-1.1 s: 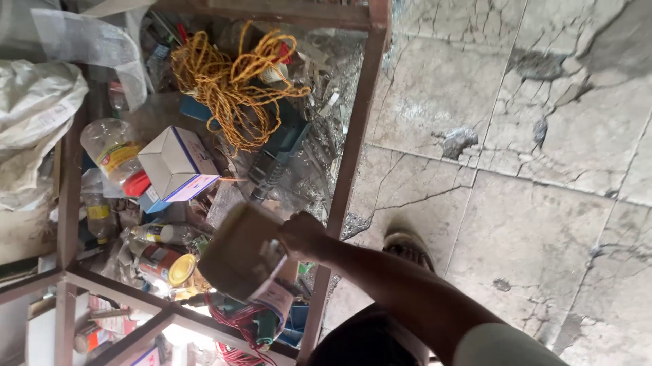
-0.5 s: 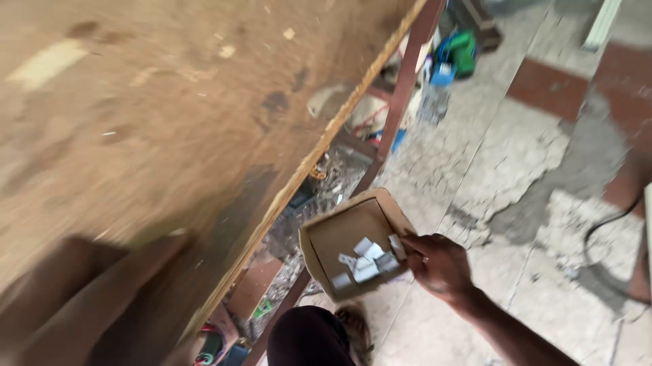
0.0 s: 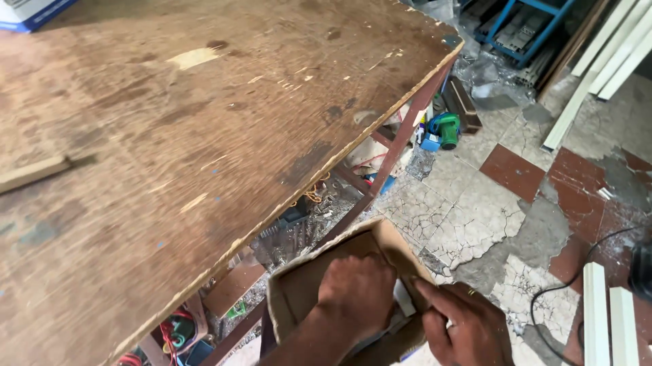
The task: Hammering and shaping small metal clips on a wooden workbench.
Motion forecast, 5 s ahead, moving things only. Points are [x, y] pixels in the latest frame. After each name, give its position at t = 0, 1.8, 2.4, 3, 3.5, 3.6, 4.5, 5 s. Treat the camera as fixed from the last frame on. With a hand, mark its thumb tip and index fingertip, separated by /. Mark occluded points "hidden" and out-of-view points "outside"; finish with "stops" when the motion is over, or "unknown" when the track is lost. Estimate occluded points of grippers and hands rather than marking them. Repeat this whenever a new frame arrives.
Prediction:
wooden-handled hammer: [15, 178] [15, 178] [15, 178] [17, 162] [62, 121] [61, 123] [59, 119] [54, 116]
left hand: [377, 303]/[371, 293] outside outside outside outside outside outside outside
right hand: [435, 309]/[424, 280] [322, 263]/[324, 253] [254, 150]/[227, 136] outside [22, 140]/[24, 121] [17, 141]/[23, 124] [13, 138]/[17, 120] [15, 138]/[15, 119]

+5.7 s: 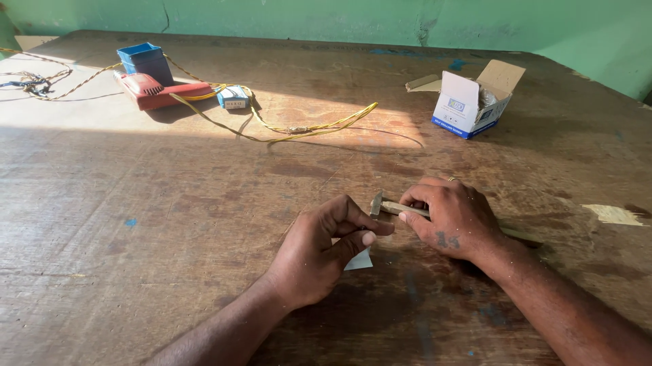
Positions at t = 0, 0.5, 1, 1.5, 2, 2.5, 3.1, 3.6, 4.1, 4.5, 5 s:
wooden-handled hammer: [434, 218] [439, 212] [473, 160] [468, 150] [454, 186] [475, 148] [448, 166] [449, 186] [473, 145] [454, 174] [447, 191]
small dark drill bit: [356, 246] [358, 234] [356, 229] [357, 232] [357, 229] [355, 226] [355, 226] [357, 226] [356, 228] [355, 226] [352, 230]
left hand: [372, 236]/[369, 232] [362, 250]/[357, 241] [360, 247]/[355, 236] [359, 248]/[355, 237] [359, 245]/[354, 238] [358, 244]/[353, 235] [358, 245]/[352, 237] stops
right hand: [403, 217]/[410, 206] [408, 216]/[418, 206] [451, 182]/[450, 159] [437, 180]/[432, 170] [426, 201]/[421, 189] [445, 173]/[438, 163] [435, 195]/[427, 181] [429, 197]/[429, 181] [449, 165]/[443, 160] [435, 194]/[432, 189] [431, 201]/[425, 204]

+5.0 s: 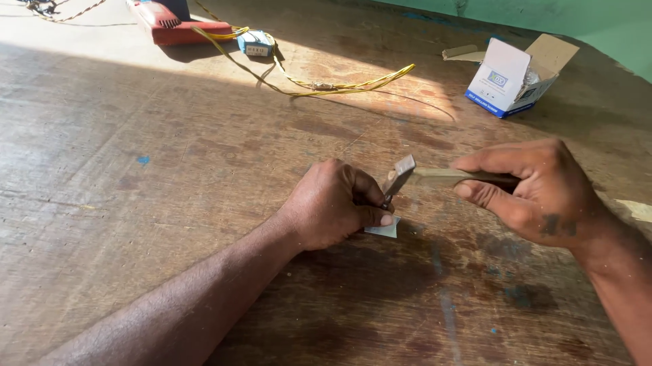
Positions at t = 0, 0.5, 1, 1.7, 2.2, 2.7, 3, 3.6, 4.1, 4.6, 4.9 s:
wooden-handled hammer: [473, 178] [498, 141] [519, 127] [502, 149] [473, 176] [508, 142] [526, 127] [485, 163] [538, 119] [465, 182] [475, 170]
right hand: [475, 181]/[466, 183] [499, 153]/[490, 143] [514, 147]/[494, 144] [500, 161]/[488, 143] [483, 181]/[468, 175] [501, 172]/[485, 171] [525, 143]/[505, 141] [487, 178]/[477, 173] [517, 139]/[501, 153] [463, 181]/[463, 186] [478, 177]/[470, 177]

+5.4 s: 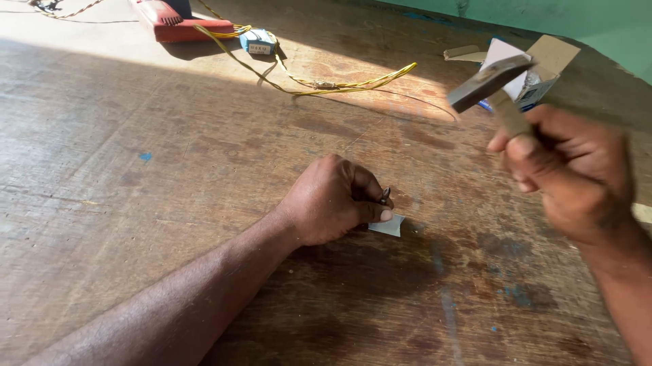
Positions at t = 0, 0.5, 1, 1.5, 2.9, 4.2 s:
wooden-handled hammer: [517, 126] [510, 131] [511, 130] [536, 116] [504, 139] [496, 151]
right hand: [510, 144]/[499, 160] [505, 153]/[493, 170] [509, 151]/[498, 169] [527, 140]/[505, 153] [502, 162]/[494, 176] [501, 170]/[493, 157]

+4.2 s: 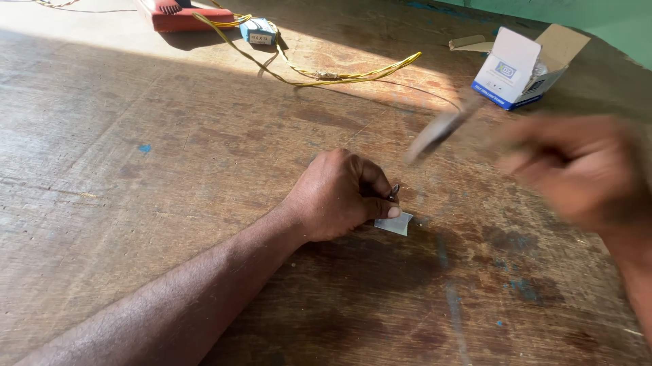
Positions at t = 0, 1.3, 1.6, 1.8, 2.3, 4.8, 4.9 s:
wooden-handled hammer: [504, 144] [563, 96] [543, 100] [547, 103] [573, 79] [575, 109] [571, 101]
small silver angled metal clip: [393, 223] [392, 221] [391, 222] [381, 216] [385, 213] [377, 213] [377, 211]
small dark drill bit: [394, 193] [391, 190] [394, 197] [386, 190] [391, 187] [383, 186] [384, 183]
left hand: [396, 213]/[388, 204] [394, 211]/[386, 205] [397, 216]/[386, 206] [390, 208]/[379, 199] [395, 205]/[385, 196] [386, 205]/[378, 198] [386, 203]/[376, 197]
right hand: [510, 164]/[501, 151] [552, 123]/[533, 120] [534, 120]/[527, 111] [539, 123]/[529, 115] [567, 111]/[555, 105] [577, 164]/[571, 140] [567, 171]/[558, 146]

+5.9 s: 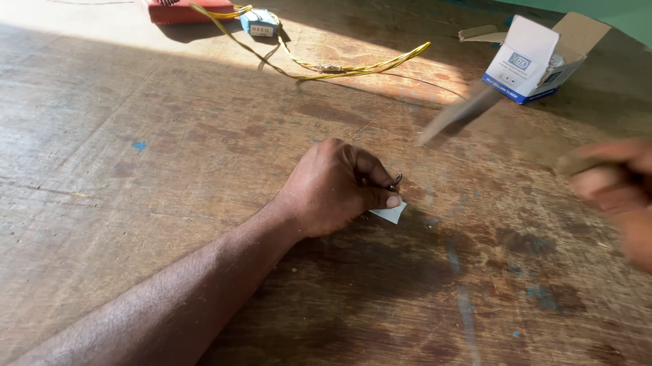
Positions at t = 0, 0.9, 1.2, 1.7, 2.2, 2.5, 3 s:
wooden-handled hammer: [540, 150] [602, 106] [523, 134] [518, 135] [536, 109] [536, 104] [538, 149]
small silver angled metal clip: [388, 210] [416, 203] [418, 203] [411, 208] stops
small dark drill bit: [395, 183] [399, 184] [400, 176] [414, 175] [420, 185] [421, 191] [414, 187]
left hand: [399, 201]/[391, 193] [401, 207]/[394, 192] [407, 201]/[396, 194] [421, 197]/[403, 192] [426, 205]/[414, 196] [425, 211]/[417, 199] [416, 210]/[412, 196]
right hand: [603, 195]/[595, 182] [569, 185]/[559, 188] [553, 187]/[537, 188] [539, 191]/[532, 181] [552, 174]/[541, 163] [559, 169]/[547, 159] [572, 176]/[568, 163]

